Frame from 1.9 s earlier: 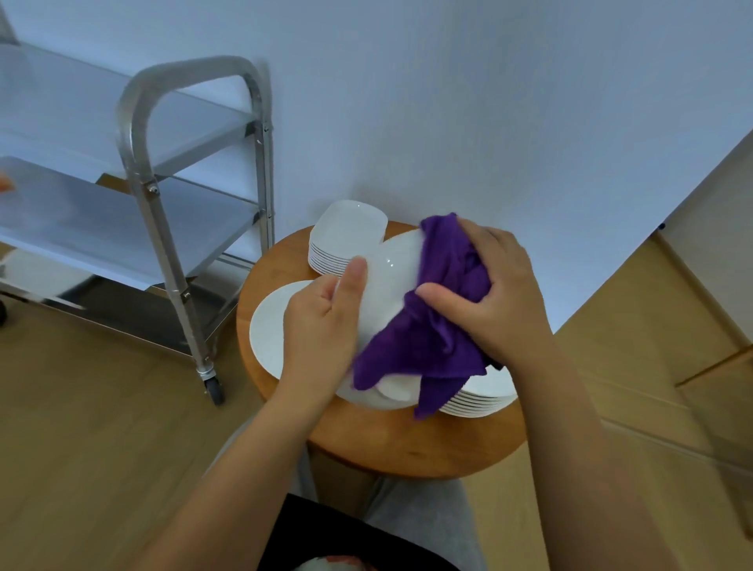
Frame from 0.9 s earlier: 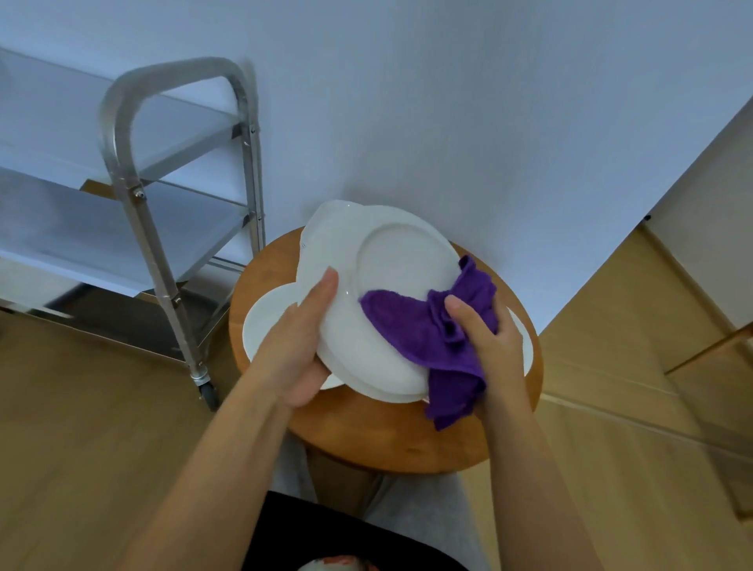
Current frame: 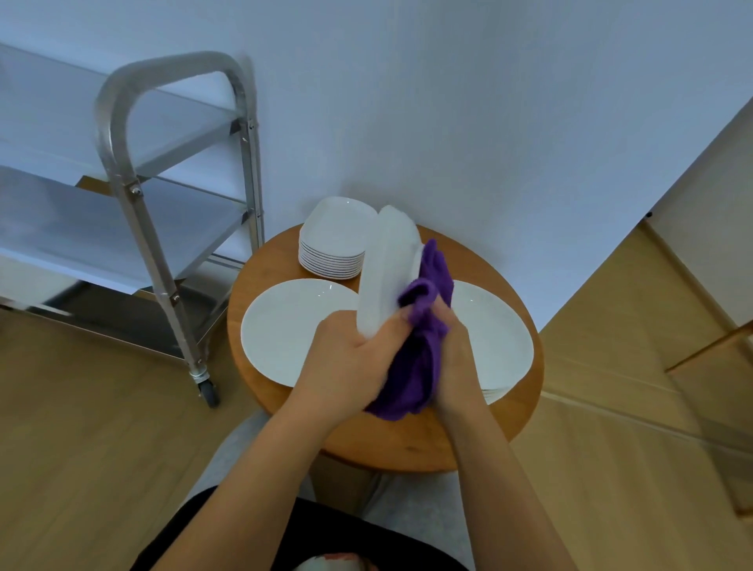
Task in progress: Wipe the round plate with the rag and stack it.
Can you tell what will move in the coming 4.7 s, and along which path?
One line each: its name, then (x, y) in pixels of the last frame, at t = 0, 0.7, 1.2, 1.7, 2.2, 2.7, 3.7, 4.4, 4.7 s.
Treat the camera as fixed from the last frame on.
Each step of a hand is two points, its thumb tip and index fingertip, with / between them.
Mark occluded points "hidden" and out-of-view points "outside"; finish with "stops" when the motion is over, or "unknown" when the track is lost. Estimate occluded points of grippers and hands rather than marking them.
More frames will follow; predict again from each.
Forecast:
purple rag: (418, 341) (423, 407) (403, 432) (389, 394) (377, 391) (376, 388) (488, 406) (527, 367) (461, 370)
round white plate: (388, 288) (421, 301) (366, 327) (303, 319) (310, 323) (312, 325) (316, 313) stops
round white plate: (485, 336) (485, 336) (485, 336) (485, 336) (485, 336) (485, 336) (522, 283) (546, 178) (520, 199)
left hand: (409, 304)/(385, 319) (435, 362)/(438, 314) (316, 355)/(320, 358) (269, 358)/(275, 353) (265, 352)/(275, 379) (285, 348)/(263, 381) (408, 334)/(406, 353) (405, 274)/(413, 273) (416, 259)/(412, 269)
right hand: (409, 294)/(402, 283) (432, 309)/(434, 304) (423, 355)/(420, 353) (400, 345)/(402, 348) (391, 345)/(391, 347) (390, 340)/(393, 345) (502, 356)/(500, 360) (540, 302)/(541, 317) (498, 328)/(496, 313)

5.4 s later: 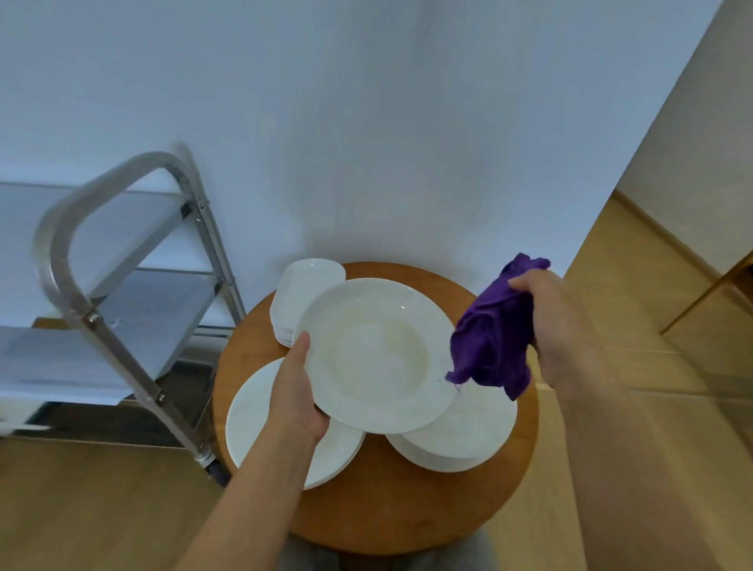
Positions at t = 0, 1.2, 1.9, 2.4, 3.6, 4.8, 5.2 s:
purple rag: (497, 332) (388, 368) (360, 357) (398, 305) (460, 347) (442, 283) (454, 284)
round white plate: (376, 354) (352, 347) (385, 376) (352, 332) (341, 304) (363, 249) (363, 307)
left hand: (314, 330)/(324, 327) (281, 332)/(316, 319) (318, 321)/(336, 324) (286, 293)/(301, 290) (306, 303)/(290, 289) (312, 234)/(314, 232) (298, 250)/(328, 251)
right hand: (508, 280)/(503, 288) (371, 403)/(352, 361) (334, 383)/(310, 341) (383, 326)/(393, 278) (457, 294)/(448, 298) (427, 241)/(430, 243) (427, 241)/(450, 228)

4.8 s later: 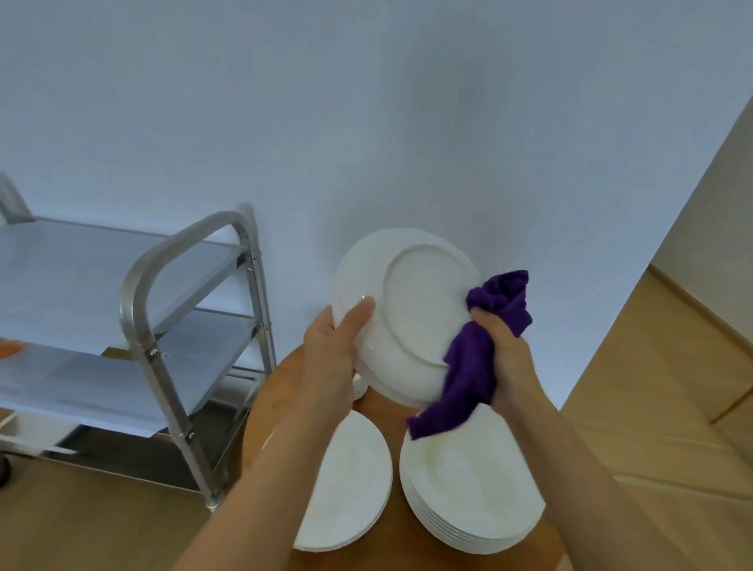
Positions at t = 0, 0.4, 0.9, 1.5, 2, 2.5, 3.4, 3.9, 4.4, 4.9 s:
purple rag: (476, 351) (488, 354) (449, 376) (419, 327) (454, 376) (441, 450) (404, 462) (412, 436) (419, 439) (508, 455)
round white plate: (408, 316) (405, 367) (403, 320) (382, 315) (399, 341) (402, 380) (314, 466) (318, 470) (324, 477) (324, 477)
left hand: (369, 301)/(366, 297) (352, 312)/(376, 314) (397, 307)/(390, 321) (392, 297)/(391, 305) (402, 337)/(396, 346) (391, 382)/(366, 329) (257, 460)/(258, 464) (263, 482)/(253, 471) (296, 476)/(267, 444) (434, 443)/(409, 465)
right hand: (464, 312)/(466, 312) (466, 314)/(486, 301) (442, 327)/(469, 321) (394, 343)/(406, 307) (455, 331)/(445, 332) (448, 387)/(455, 378) (398, 416)/(409, 412) (423, 387)/(424, 381) (422, 394)/(423, 387) (526, 405)/(525, 401)

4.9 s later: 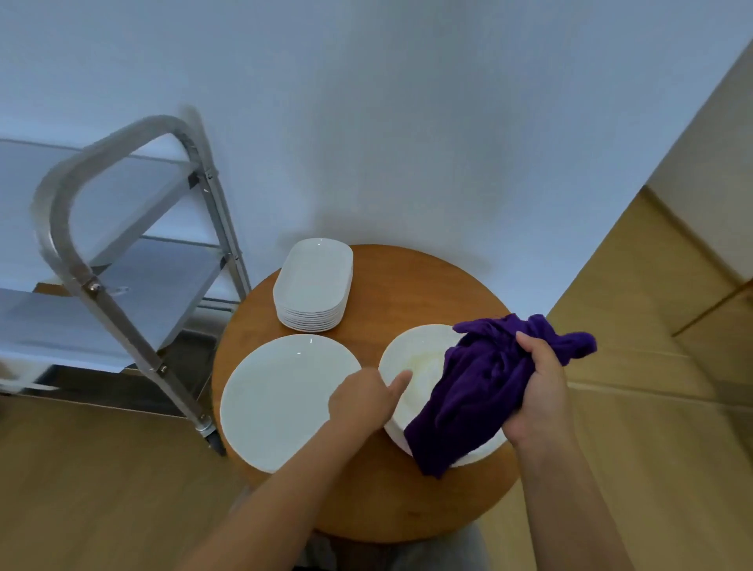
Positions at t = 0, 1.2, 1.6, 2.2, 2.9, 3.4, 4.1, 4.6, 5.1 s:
purple rag: (482, 383) (522, 421) (494, 444) (464, 293) (372, 316) (400, 357) (390, 334) (372, 363) (395, 348)
round white plate: (433, 389) (473, 330) (446, 356) (381, 354) (375, 342) (360, 366) (345, 340) (386, 342) (345, 345)
left hand: (409, 370)/(383, 391) (391, 339)/(402, 337) (367, 320)/(365, 323) (305, 299)/(318, 313) (305, 281)/(329, 291) (311, 269)/(333, 286) (302, 241)/(312, 267) (305, 278)/(327, 295) (283, 283)/(301, 290)
right hand: (506, 331)/(505, 327) (526, 370)/(525, 370) (496, 391)/(497, 367) (473, 257)/(437, 260) (321, 347)/(302, 301) (413, 440)/(358, 381) (400, 408)/(357, 330) (314, 356)/(299, 299) (355, 353)/(377, 292)

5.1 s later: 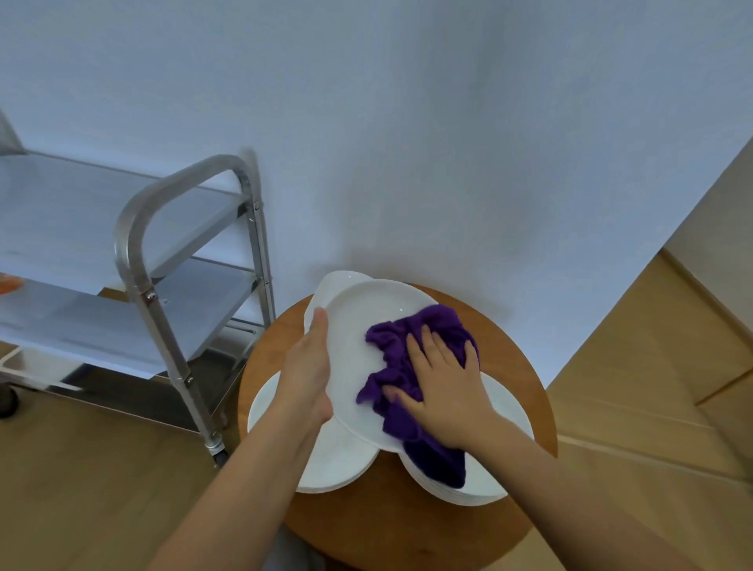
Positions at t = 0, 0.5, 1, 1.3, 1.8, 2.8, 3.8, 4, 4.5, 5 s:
purple rag: (421, 377) (402, 370) (446, 381) (457, 301) (379, 352) (480, 350) (471, 339) (442, 363) (433, 383) (393, 360)
round white plate: (388, 363) (396, 330) (380, 335) (370, 353) (355, 358) (414, 379) (418, 369) (410, 350) (395, 347) (360, 338)
left hand: (328, 307)/(341, 314) (323, 281)/(347, 302) (343, 331)/(337, 315) (371, 344)/(344, 322) (377, 341)/(349, 309) (376, 322)/(380, 306) (383, 315)/(390, 310) (390, 320)/(388, 310) (403, 321)/(394, 321) (347, 311)/(353, 324)
right hand: (385, 377)/(407, 323) (371, 399)/(372, 387) (449, 329)/(449, 317) (414, 329)/(415, 265) (384, 361)/(363, 280) (439, 317)/(442, 317) (448, 304)/(446, 314) (443, 324)/(453, 327) (418, 297)/(419, 281) (352, 380)/(356, 320)

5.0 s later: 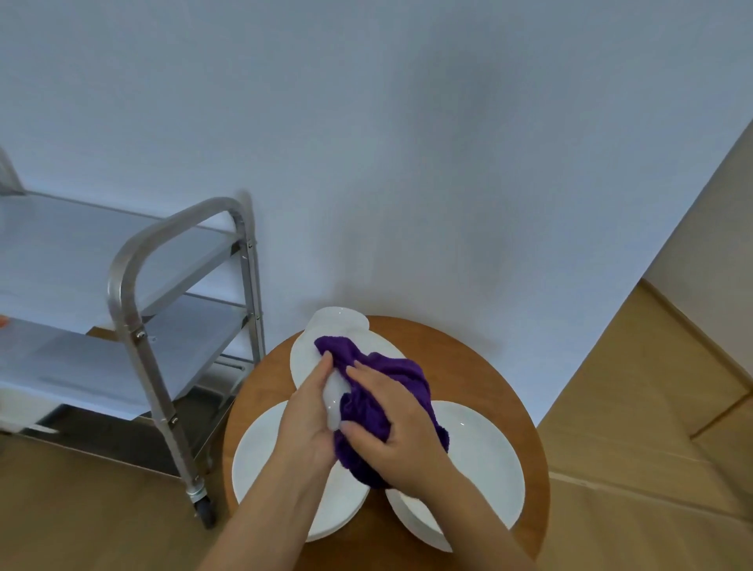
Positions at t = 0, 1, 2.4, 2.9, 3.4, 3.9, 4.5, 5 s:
purple rag: (379, 400) (433, 466) (391, 487) (408, 460) (433, 464) (493, 477) (477, 496) (453, 490)
round white plate: (347, 377) (398, 377) (306, 424) (299, 457) (305, 460) stops
round white plate: (468, 465) (468, 465) (468, 465) (468, 465) (468, 465) (468, 465) (470, 445) (478, 430)
left hand: (335, 351)/(340, 363) (394, 412)/(373, 351) (240, 392)/(251, 396) (236, 433)/(247, 434) (255, 459)/(226, 447) (405, 453)/(383, 435) (395, 443)/(383, 431) (397, 406)/(412, 423)
right hand: (338, 421)/(342, 360) (440, 397)/(438, 387) (379, 441)/(370, 451) (412, 419)/(404, 402) (448, 423)/(443, 408) (516, 439)/(510, 427) (483, 472)/(500, 449) (423, 494)/(415, 450)

